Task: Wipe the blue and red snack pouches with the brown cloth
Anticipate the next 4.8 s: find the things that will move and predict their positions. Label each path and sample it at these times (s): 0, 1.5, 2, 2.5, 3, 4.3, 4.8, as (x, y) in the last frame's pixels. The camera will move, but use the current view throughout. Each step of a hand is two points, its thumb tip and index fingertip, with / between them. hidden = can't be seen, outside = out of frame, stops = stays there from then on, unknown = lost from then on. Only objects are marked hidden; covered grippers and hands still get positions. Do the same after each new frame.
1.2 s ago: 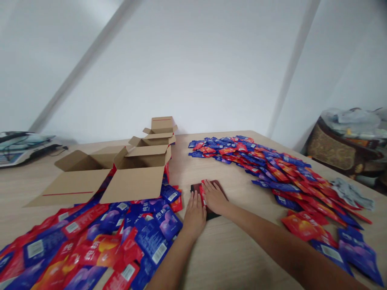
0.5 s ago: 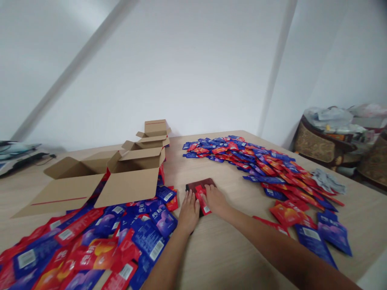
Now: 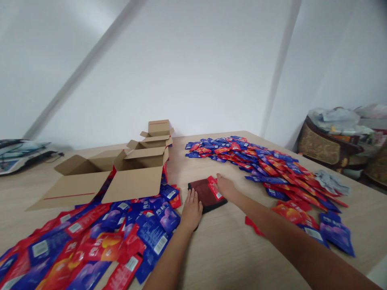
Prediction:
red snack pouch: (215, 188) (176, 206) stops
red snack pouch: hidden hidden hidden (207, 186) (200, 190) (200, 183) (199, 183)
right hand: (213, 184)/(215, 177) (209, 179)/(209, 173) (245, 167)/(243, 165) (213, 180)/(211, 177) (203, 197)/(201, 187) (199, 187)/(198, 179) (214, 197)/(204, 182)

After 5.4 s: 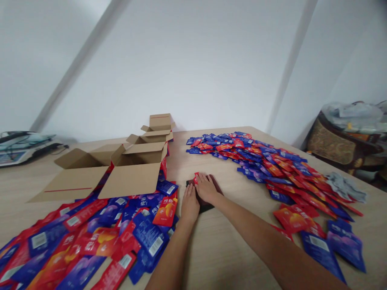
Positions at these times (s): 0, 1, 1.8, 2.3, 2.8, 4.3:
red snack pouch: (198, 180) (199, 187) (207, 195) (218, 189) (162, 203) (162, 203)
right hand: (197, 186)/(196, 177) (199, 187)/(199, 179) (204, 180)/(203, 173) (213, 180)/(214, 172) unknown

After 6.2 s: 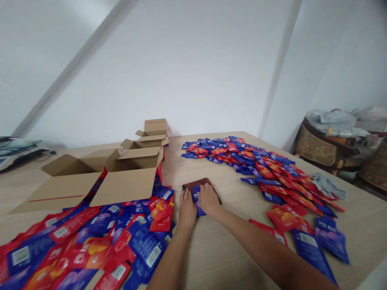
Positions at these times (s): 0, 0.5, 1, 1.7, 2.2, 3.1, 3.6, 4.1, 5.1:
blue snack pouch: (199, 201) (205, 194) (203, 197) (212, 195) (168, 203) stops
red snack pouch: hidden hidden hidden hidden hidden hidden (205, 184) (196, 187) (205, 196)
right hand: (200, 191)/(201, 187) (202, 187)/(205, 181) (200, 178)/(200, 173) (207, 184)/(209, 183) (218, 170)/(217, 166) (219, 169)/(217, 167) (209, 177)/(208, 175) (195, 183)/(193, 176) (204, 191)/(203, 180)

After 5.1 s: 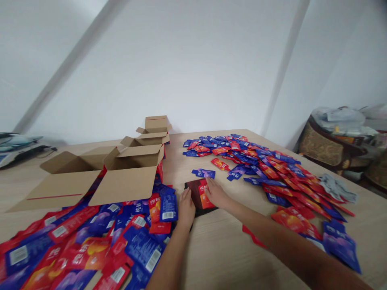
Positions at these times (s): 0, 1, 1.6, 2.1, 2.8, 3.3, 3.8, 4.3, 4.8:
red snack pouch: (206, 197) (210, 196) (210, 191) (203, 203) (210, 195) (162, 214) stops
blue snack pouch: (204, 173) (204, 173) (204, 173) (204, 173) (204, 173) (200, 171) (208, 180) (204, 195) (197, 189)
right hand: (205, 191)/(204, 179) (207, 187)/(202, 173) (205, 189)/(204, 181) (201, 180)/(199, 172) (204, 185)/(205, 176) (203, 175)/(205, 167) (211, 175)/(210, 172) (208, 186)/(206, 177) (199, 187)/(194, 181)

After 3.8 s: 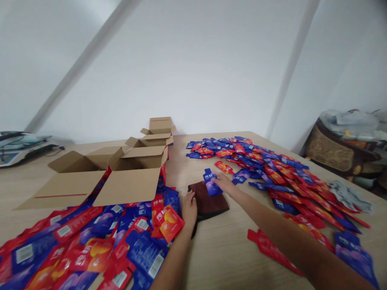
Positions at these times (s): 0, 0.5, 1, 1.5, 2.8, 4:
blue snack pouch: (212, 183) (208, 199) (201, 193) (207, 198) (213, 199) (204, 201)
right hand: (215, 178)/(214, 174) (212, 190)/(210, 180) (203, 190)/(198, 184) (211, 213)/(204, 195) (213, 193)/(206, 179) (202, 190)/(203, 181)

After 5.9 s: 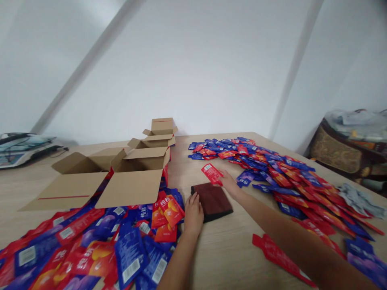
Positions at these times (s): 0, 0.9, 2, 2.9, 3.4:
red snack pouch: (216, 172) (210, 199) (206, 188) (204, 193) (209, 199)

